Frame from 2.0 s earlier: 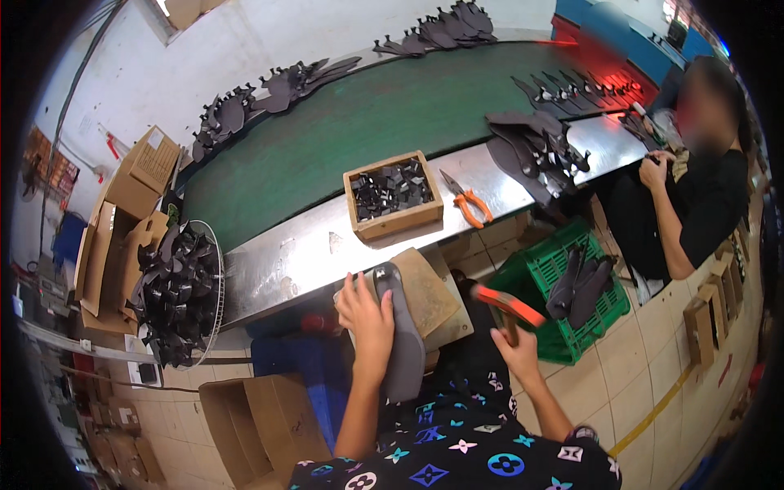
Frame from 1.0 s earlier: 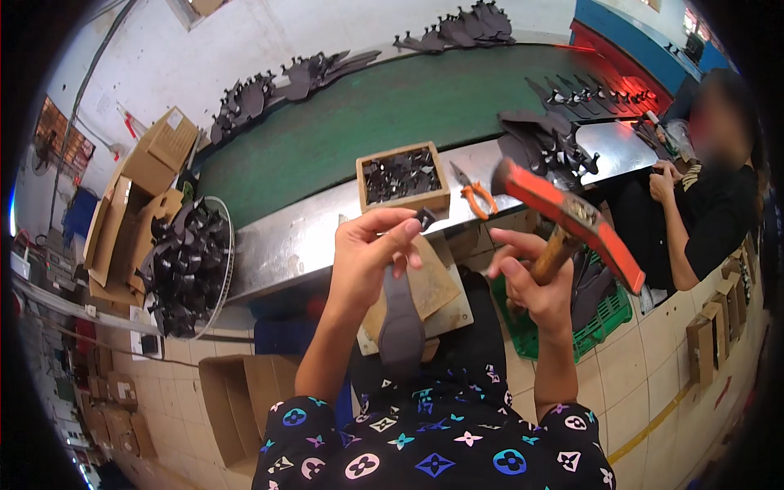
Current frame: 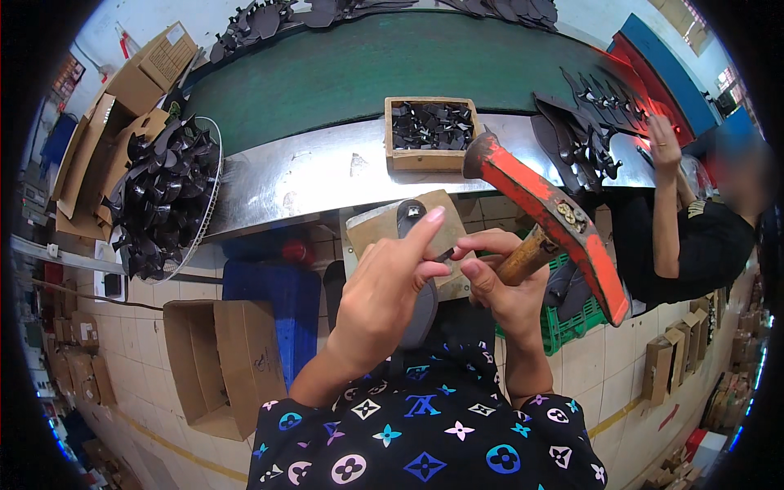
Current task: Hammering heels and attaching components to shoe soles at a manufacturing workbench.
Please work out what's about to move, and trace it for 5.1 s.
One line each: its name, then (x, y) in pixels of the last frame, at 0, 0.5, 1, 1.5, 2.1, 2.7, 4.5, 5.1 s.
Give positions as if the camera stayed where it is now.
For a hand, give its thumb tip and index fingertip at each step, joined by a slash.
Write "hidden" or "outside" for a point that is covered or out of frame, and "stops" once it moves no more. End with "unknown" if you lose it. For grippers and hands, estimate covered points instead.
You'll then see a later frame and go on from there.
red-headed hammer with wooden handle: (545, 233) (490, 178) (421, 207) (423, 201) (447, 233) (572, 263) (414, 258) (414, 258)
dark heeled shoe sole: (420, 288) (411, 277) (419, 284) (420, 282) (421, 286) (417, 286) (456, 351) (124, 136)
small black heel tip: (447, 255) (441, 214) (423, 216) (409, 217) (408, 220) (408, 222) hidden hidden
left hand: (429, 267)/(436, 216) (418, 217)/(405, 183) (415, 229)/(409, 212) (415, 227)/(407, 210) (412, 230)/(411, 215) (415, 244)/(384, 178) (437, 317)/(436, 310) (111, 168)/(108, 180)
right hand: (464, 265)/(463, 241) (449, 228)/(448, 214) (423, 225)/(420, 208) (423, 223)/(418, 207) (460, 269)/(460, 240) (496, 292)/(494, 258) (440, 306)/(423, 295) (533, 195)/(524, 179)

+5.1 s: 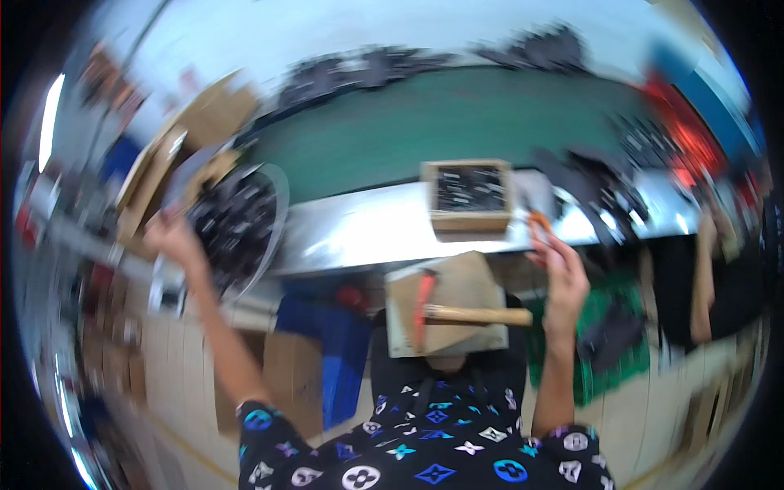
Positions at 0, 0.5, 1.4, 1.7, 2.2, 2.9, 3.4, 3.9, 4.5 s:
red-headed hammer with wooden handle: (451, 315) (451, 315) (451, 315) (451, 315) (451, 315) (451, 315) (485, 320) (579, 350) (560, 256)
dark heeled shoe sole: (537, 196) (562, 178) (287, 219) (321, 227) (320, 230) stops
dark heeled shoe sole with pale heel patch: hidden hidden hidden (613, 166) (403, 193) (369, 224) (347, 245) stops
dark heeled shoe sole: hidden hidden hidden hidden hidden (515, 168) (416, 327) (440, 335) (440, 335)
left hand: (172, 210)/(169, 219) (199, 203)/(180, 200) (287, 175)/(286, 168) (315, 221)/(313, 207) (398, 200)/(403, 160) (412, 230)/(390, 181) (401, 289)/(375, 264) (467, 203)/(462, 191) (476, 227)/(470, 218)
right hand: (550, 253)/(543, 238) (558, 188)/(567, 185) (544, 270)/(563, 247) (626, 179)/(637, 175) (450, 195)/(455, 175) (506, 157)/(498, 157) (491, 344)/(511, 334) (560, 356)/(558, 371) (530, 278)/(524, 263)

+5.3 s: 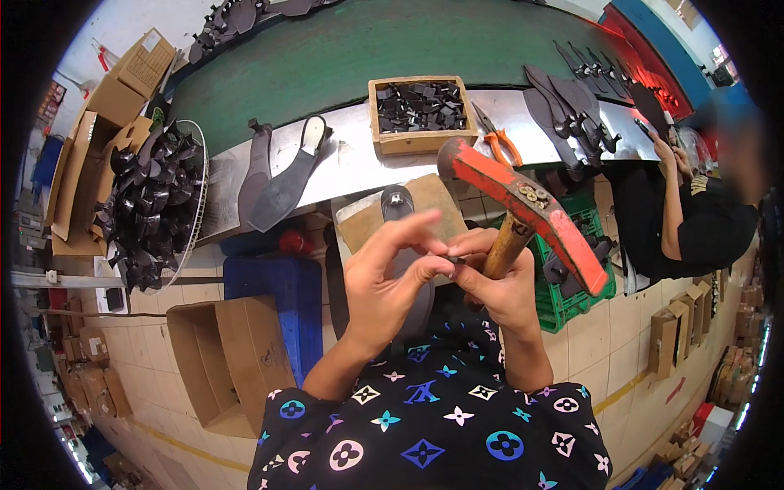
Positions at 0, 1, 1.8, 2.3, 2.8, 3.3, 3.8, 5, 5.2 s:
red-headed hammer with wooden handle: (521, 220) (404, 184) (432, 212) (548, 181) (458, 196) (412, 256) (412, 256) (412, 256) (423, 247)
dark heeled shoe sole: (410, 276) (414, 265) (417, 277) (415, 270) (427, 339) (440, 385) (441, 367) (276, 145) (276, 145)
dark heeled shoe sole: hidden hidden hidden hidden hidden hidden hidden (366, 230) (271, 268)
small black heel tip: (451, 260) hidden (402, 204) (398, 207) (425, 268) (448, 330) (444, 312) hidden hidden
left hand: (449, 264)/(439, 225) (402, 213)/(396, 194) (400, 212)/(404, 197) (409, 231)/(374, 175) (423, 290)/(429, 286) (451, 349)/(468, 359) (450, 331)/(459, 342) (369, 213)/(341, 163) (300, 238)/(209, 200)
right hand: (454, 271)/(456, 250) (415, 207)/(410, 190) (453, 255)/(453, 229) (503, 250)/(498, 216) (479, 225)/(472, 201) (467, 328)/(422, 323) (451, 322)/(426, 312) (443, 249)/(426, 205) (446, 263)/(440, 228)

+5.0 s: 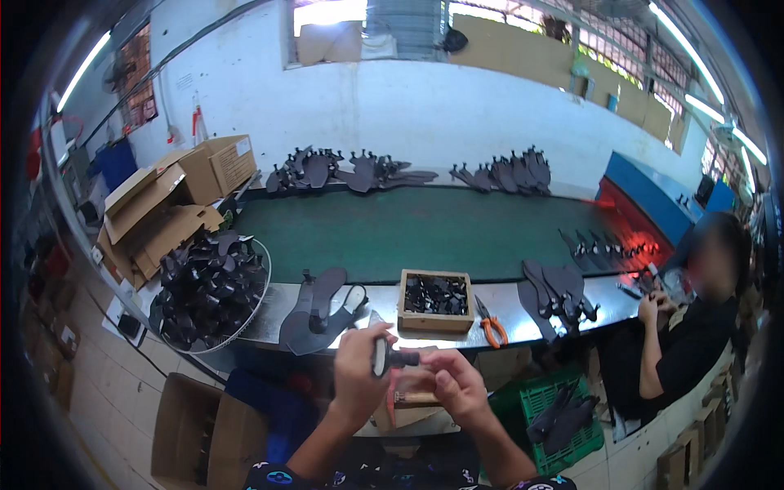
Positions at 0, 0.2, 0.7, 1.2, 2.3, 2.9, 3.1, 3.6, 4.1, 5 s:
red-headed hammer with wooden handle: (404, 397) (419, 395) (508, 446) (502, 402) (491, 349) (418, 344) (411, 346) (404, 355) (442, 355) (431, 357)
dark heeled shoe sole: (386, 358) (326, 358) (402, 409) (402, 409) (402, 409) (409, 412) (414, 412) (415, 411) (414, 412) (414, 450)
small black heel tip: hidden hidden hidden hidden (433, 371) (401, 359) (402, 361) (404, 361) (405, 361) (422, 404)
left hand: (388, 353)/(380, 316) (347, 349)/(291, 306) (422, 335)/(407, 312) (427, 299)/(422, 295) (429, 386)/(412, 372) (406, 367)/(402, 356) (409, 368)/(404, 358) (403, 369)/(403, 354) (403, 369)/(404, 353) (416, 417)/(417, 415)
right hand: (432, 378)/(425, 353) (436, 411)/(435, 383) (490, 449)/(493, 449) (483, 403)/(479, 401) (438, 378)/(439, 368) (411, 363)/(409, 351) (414, 362)/(413, 351) (413, 368)/(414, 355) (445, 388)/(448, 369) (444, 379)/(447, 357)

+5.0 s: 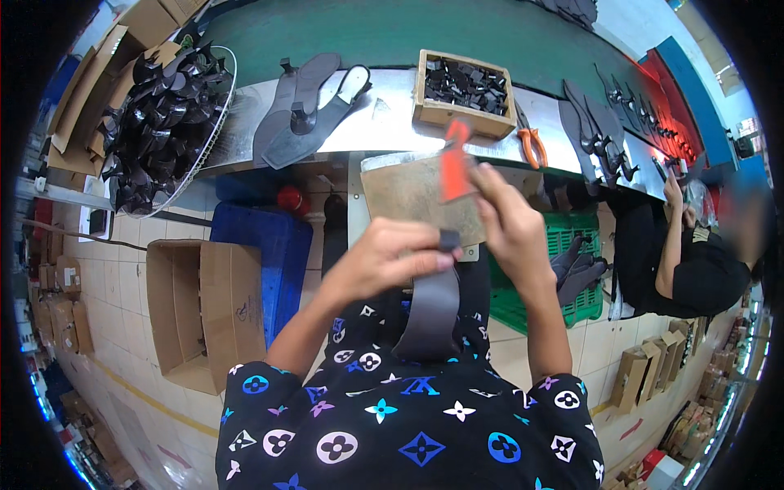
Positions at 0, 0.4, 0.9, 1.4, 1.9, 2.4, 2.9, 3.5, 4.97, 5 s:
red-headed hammer with wooden handle: (463, 169) (434, 206) (434, 206) (434, 206) (434, 206) (434, 206) (434, 206) (434, 206) (602, 181) (601, 183)
dark heeled shoe sole: (434, 300) (441, 348) (439, 375) (454, 341) (447, 333) (403, 280) (232, 99) hidden (245, 117) (245, 117)
dark heeled shoe sole: hidden hidden hidden hidden hidden hidden (577, 124) (379, 120) (481, 199) (481, 199)
small black heel tip: (450, 239) (480, 297) (485, 325) (462, 283) (458, 272) (397, 206) hidden hidden hidden hidden
left hand: (442, 258)/(441, 253) (469, 314)/(477, 326) (468, 348)/(462, 347) (460, 306)/(458, 296) (454, 294)/(445, 304) (386, 220)/(380, 217) (241, 140)/(230, 142) (394, 135)/(371, 96) (499, 193)/(515, 186) (494, 208)/(512, 200)
right hand: (478, 203)/(485, 172) (485, 306)/(470, 275) (490, 340)/(474, 309) (468, 289)/(443, 272) (475, 271)/(431, 261) (459, 250)/(446, 201) (579, 179)/(579, 171) (453, 156)/(434, 120) (556, 200)/(535, 175) (553, 205)/(530, 177)

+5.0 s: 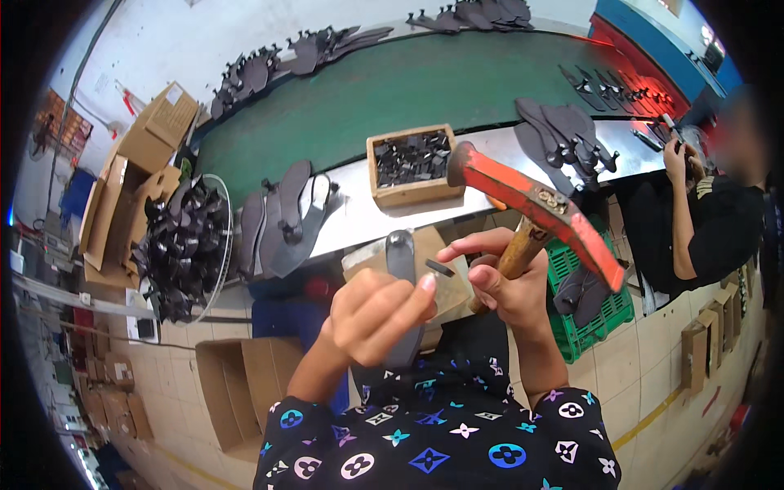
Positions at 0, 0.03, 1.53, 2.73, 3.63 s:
red-headed hammer with wooden handle: (534, 220) (530, 226) (397, 252) (472, 256) (381, 307)
dark heeled shoe sole: (403, 294) (403, 294) (414, 318) (412, 315) (407, 414)
small black heel tip: (440, 267) (440, 277) hidden (400, 256) (424, 363)
left hand: (421, 279)/(423, 275) (418, 294)/(422, 288) (402, 268)/(397, 250) (409, 279)/(373, 226) (417, 390)/(419, 391)
right hand: (474, 268)/(463, 244) (466, 277)/(455, 250) (412, 265)/(403, 248) (466, 302)/(463, 274) (411, 370)/(394, 355)

